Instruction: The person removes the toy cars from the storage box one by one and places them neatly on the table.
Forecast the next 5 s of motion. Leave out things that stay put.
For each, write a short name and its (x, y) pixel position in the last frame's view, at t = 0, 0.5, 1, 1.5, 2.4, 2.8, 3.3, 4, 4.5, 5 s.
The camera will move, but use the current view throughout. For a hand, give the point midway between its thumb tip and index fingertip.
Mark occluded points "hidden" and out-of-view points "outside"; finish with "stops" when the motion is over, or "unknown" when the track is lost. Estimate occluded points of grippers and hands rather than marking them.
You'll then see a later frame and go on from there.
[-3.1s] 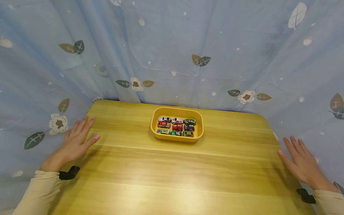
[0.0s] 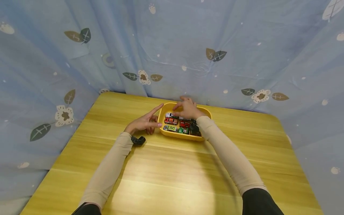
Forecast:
white and dark green toy car: (171, 115) (171, 115) (172, 115) (174, 111) (194, 107) (208, 106) (219, 111) (225, 118) (225, 121) (224, 122)
right hand: (171, 112) (171, 115) (171, 115) (174, 111) (194, 107) (208, 107) (219, 111) (225, 118) (224, 120) (223, 122)

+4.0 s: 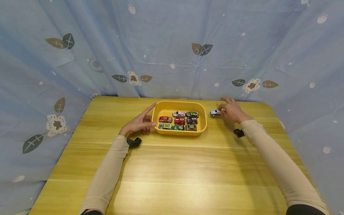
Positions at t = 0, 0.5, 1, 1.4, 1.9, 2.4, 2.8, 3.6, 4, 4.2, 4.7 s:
right hand: (217, 112) (217, 114) (216, 115) (216, 115) (215, 117) (214, 115) (208, 109) (186, 108) (175, 111) (171, 113) (165, 116)

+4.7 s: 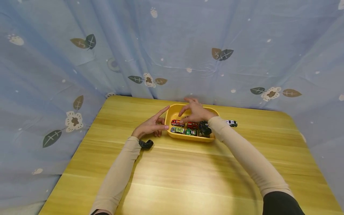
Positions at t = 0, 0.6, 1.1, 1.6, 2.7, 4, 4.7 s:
red toy car: (178, 123) (178, 123) (178, 123) (178, 123) (182, 115) (225, 112) (237, 123)
right hand: (179, 119) (177, 122) (177, 123) (177, 124) (182, 116) (226, 112) (238, 123)

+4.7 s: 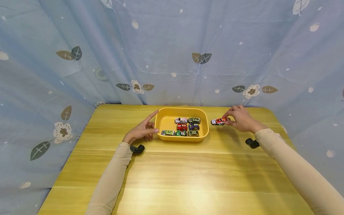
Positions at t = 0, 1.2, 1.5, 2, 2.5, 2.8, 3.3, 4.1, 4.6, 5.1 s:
red toy car: (222, 121) (221, 130) (220, 130) stops
right hand: (223, 121) (222, 131) (221, 131) (221, 131) (220, 132) (220, 132) (220, 130) (201, 113) (178, 118) (171, 126)

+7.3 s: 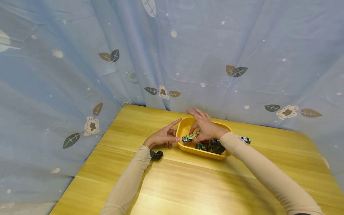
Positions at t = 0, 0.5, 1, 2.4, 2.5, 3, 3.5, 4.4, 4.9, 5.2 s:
lime green and blue toy car: (189, 138) (217, 129) (243, 139) (249, 162) stops
right hand: (191, 139) (218, 131) (244, 142) (250, 164) (249, 164) (249, 165) (242, 146) (211, 128) (204, 131) (203, 132)

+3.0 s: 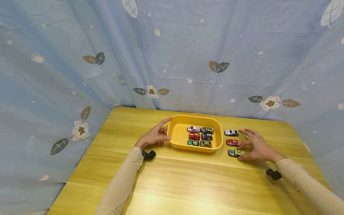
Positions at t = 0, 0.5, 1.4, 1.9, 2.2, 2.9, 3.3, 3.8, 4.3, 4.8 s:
white and pink toy car: (193, 129) (193, 129) (193, 129) (193, 129) (193, 129) (194, 130) (194, 130) (198, 123) (221, 120) (242, 124)
right hand: (237, 156) (229, 138) (200, 124) (194, 127) (193, 128) (193, 130) (194, 130) (198, 123) (221, 121) (242, 125)

